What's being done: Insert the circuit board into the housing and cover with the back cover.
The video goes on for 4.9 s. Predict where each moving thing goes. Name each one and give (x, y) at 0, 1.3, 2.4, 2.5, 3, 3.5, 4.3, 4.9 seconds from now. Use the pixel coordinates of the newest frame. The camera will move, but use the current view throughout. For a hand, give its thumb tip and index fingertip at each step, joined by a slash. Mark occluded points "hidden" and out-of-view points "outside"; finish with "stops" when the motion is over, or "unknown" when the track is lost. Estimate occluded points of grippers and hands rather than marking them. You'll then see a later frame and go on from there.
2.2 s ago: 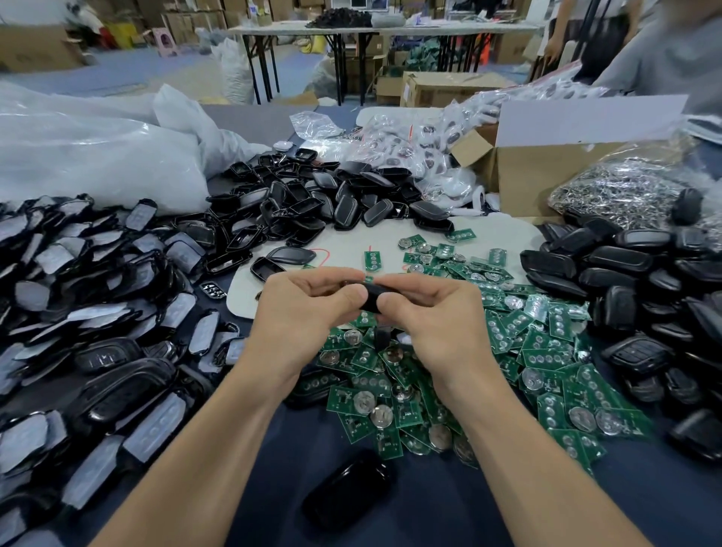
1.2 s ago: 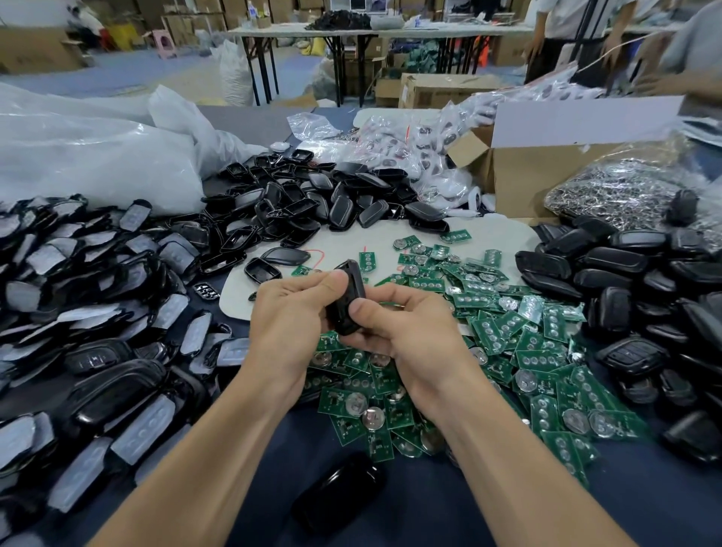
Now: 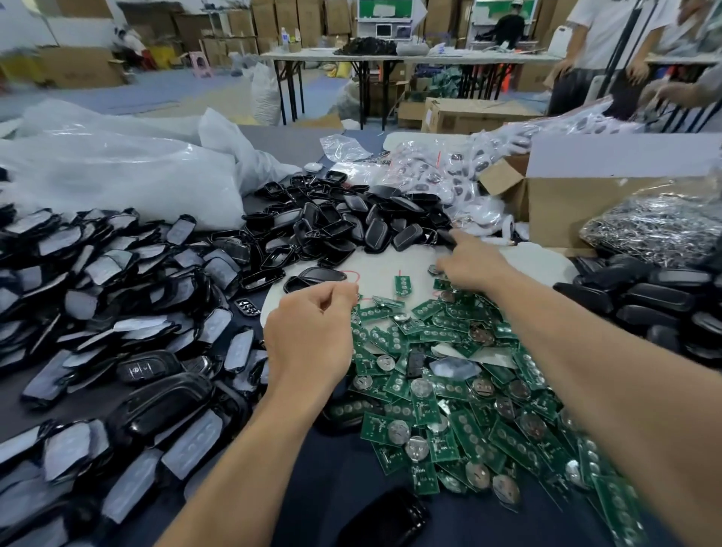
black key fob housing: (446, 238) (399, 307) (409, 322) (408, 324) (403, 327) (407, 318) (421, 324) (421, 335)
green circuit board: hidden hidden hidden hidden hidden (427, 321) (427, 326) (421, 335)
left hand: (345, 280)/(360, 304) (397, 307)/(407, 313) (399, 315)/(394, 305) (398, 313)/(392, 306) (402, 305)/(419, 313) (395, 313)/(408, 311) (397, 327)/(420, 315) (399, 331)/(416, 320)
right hand: (443, 259)/(451, 232) (452, 336)/(448, 307) (441, 325)/(420, 324) (446, 319)/(430, 317) (433, 316)/(428, 303) (432, 319)/(412, 296) (433, 324)/(442, 314) (431, 328)/(439, 330)

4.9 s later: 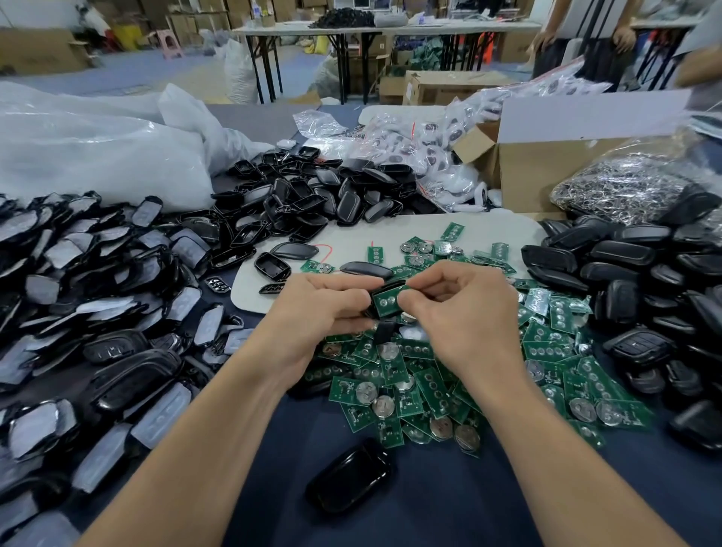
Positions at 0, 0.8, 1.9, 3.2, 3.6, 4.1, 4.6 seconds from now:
black key fob housing: (387, 300) (392, 303) (169, 231) (362, 282) (348, 277) (357, 314) (347, 318)
green circuit board: (388, 301) (390, 297) (168, 228) (363, 281) (349, 275) (359, 309) hidden
black back cover with gray pad: (239, 342) (239, 342) (225, 343) (396, 298) (383, 294) (402, 282) (392, 292)
left hand: (367, 299)/(383, 287) (384, 310)/(390, 297) (170, 240)/(154, 233) (379, 292)/(385, 267) (368, 281)/(369, 259) (382, 282)/(388, 299) (382, 277)/(383, 298)
right hand: (398, 294)/(404, 294) (388, 298)/(388, 296) (242, 345)/(258, 337) (386, 293)/(395, 295) (386, 305)/(374, 290) (405, 278)/(404, 254) (407, 287)/(397, 267)

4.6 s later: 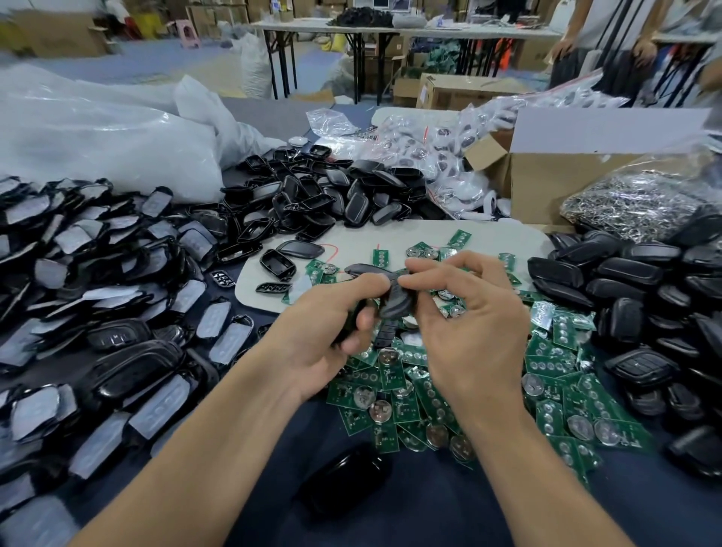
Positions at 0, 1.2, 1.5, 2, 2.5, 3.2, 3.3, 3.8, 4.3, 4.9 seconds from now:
black key fob housing: (350, 320) (344, 300) (353, 286) (373, 294) (379, 299) (374, 315) (374, 316) (375, 315) (379, 306) (391, 285)
green circuit board: hidden (345, 297) (352, 284) (372, 285) hidden hidden hidden hidden hidden hidden
black back cover with gray pad: (397, 298) (401, 284) (393, 292) (388, 295) (387, 300) (381, 315) (381, 316) (381, 315) (382, 306) (394, 283)
left hand: (387, 281)/(387, 302) (342, 270)/(390, 269) (352, 283)/(368, 253) (367, 303)/(389, 266) (375, 320)/(384, 274) (362, 288)/(382, 284) (363, 288)/(383, 286) (367, 289)/(384, 279) (379, 284)/(388, 287) (388, 283)/(393, 268)
right hand: (412, 293)/(403, 273) (382, 311)/(392, 266) (379, 318)/(380, 279) (384, 322)/(378, 272) (382, 326)/(377, 276) (371, 334)/(361, 279) (371, 336)/(362, 283) (370, 331)/(360, 286) (383, 308)/(385, 289) (391, 298)/(397, 273)

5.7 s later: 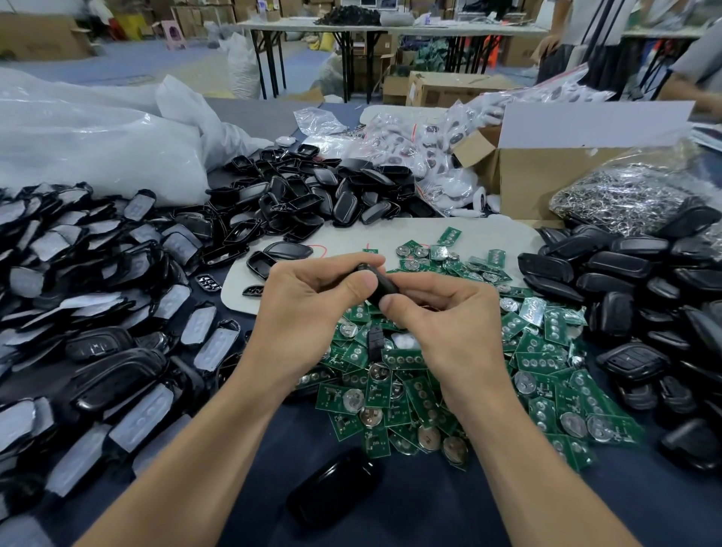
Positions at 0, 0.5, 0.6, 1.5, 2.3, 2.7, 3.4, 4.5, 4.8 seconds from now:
black key fob housing: hidden hidden hidden (374, 210) (374, 210) (361, 221) (379, 287) (351, 299) (342, 282)
green circuit board: hidden hidden hidden hidden hidden hidden hidden (386, 303) (404, 282)
left hand: (373, 275)/(385, 255) (373, 279)/(384, 256) (372, 277)/(383, 265) (360, 269)/(388, 279) (306, 252)/(323, 246) (308, 259)/(318, 246) (366, 282)/(379, 263) (357, 320)/(337, 215) (352, 290)/(339, 280)
right hand: (376, 297)/(381, 271) (380, 300)/(381, 269) (380, 304)/(381, 277) (363, 308)/(362, 292) (377, 250)/(367, 217) (369, 231)/(360, 227) (418, 272)/(405, 304) (381, 306)/(379, 290) (392, 296)/(396, 278)

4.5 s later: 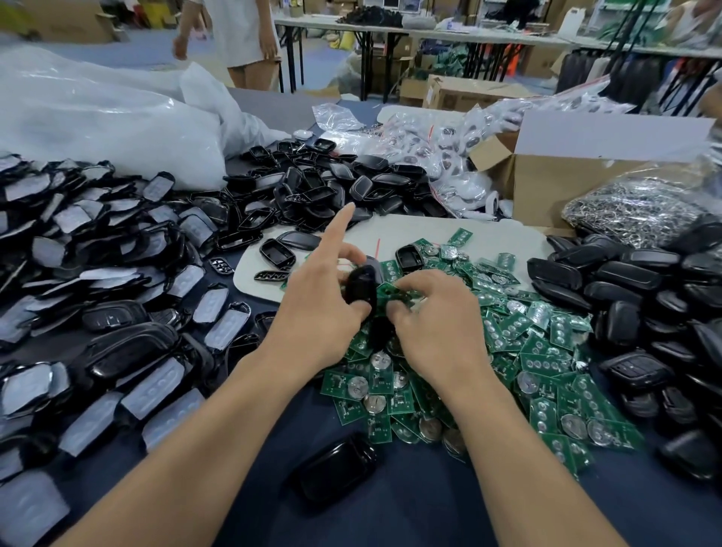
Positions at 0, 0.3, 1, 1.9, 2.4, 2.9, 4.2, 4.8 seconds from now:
black key fob housing: (361, 289) (354, 272) (358, 265) (376, 284) (381, 290) (386, 258) (390, 281) (391, 287)
green circuit board: (395, 295) (415, 275) (397, 267) (392, 286) (410, 278) (399, 278) (398, 289) (395, 287)
left hand: (365, 310)/(354, 206) (363, 280)/(351, 268) (364, 271)/(381, 265) (375, 277)/(385, 272) (359, 273)/(385, 264) (368, 281)/(376, 261) (375, 287)/(395, 271) (389, 296)/(398, 278)
right hand: (389, 299)/(389, 283) (401, 289)/(407, 271) (397, 279)/(400, 274) (400, 280)/(404, 275) (419, 275)/(422, 269) (408, 279)/(412, 274) (405, 276)/(405, 267) (401, 277)/(403, 268)

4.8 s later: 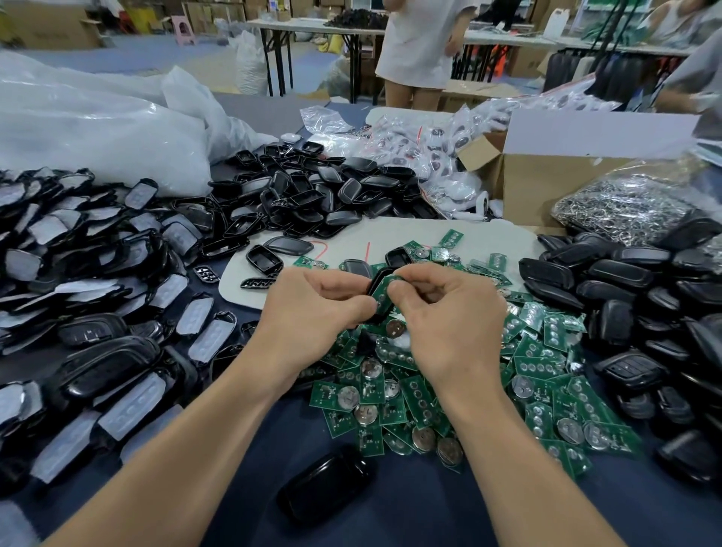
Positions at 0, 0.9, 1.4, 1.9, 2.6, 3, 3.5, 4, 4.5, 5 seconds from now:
black key fob housing: (380, 292) (384, 290) (386, 294) (350, 277) (105, 184) (214, 229) (335, 291) (325, 285) (319, 285) (348, 300)
green circuit board: (385, 292) (384, 287) (387, 288) (351, 274) (102, 178) (213, 225) (334, 290) (325, 285) (337, 292) (348, 300)
black back cover with gray pad: hidden hidden hidden hidden hidden (310, 280) (377, 306) (371, 300) (372, 300) (392, 292)
left hand: (378, 301)/(386, 283) (384, 305)/(390, 283) (376, 310)/(389, 288) (359, 283)/(378, 258) (120, 196)/(117, 182) (227, 233)/(228, 225) (354, 302)/(359, 310) (360, 287)/(360, 292) (360, 263)/(369, 268) (346, 293)/(363, 263)
right hand: (390, 282)/(392, 272) (390, 276)/(400, 265) (381, 294)/(380, 281) (382, 282)/(365, 266) (185, 309)/(194, 295) (302, 286)/(289, 269) (371, 310)/(366, 293) (383, 297)/(361, 296) (375, 317)/(355, 300) (382, 303)/(381, 284)

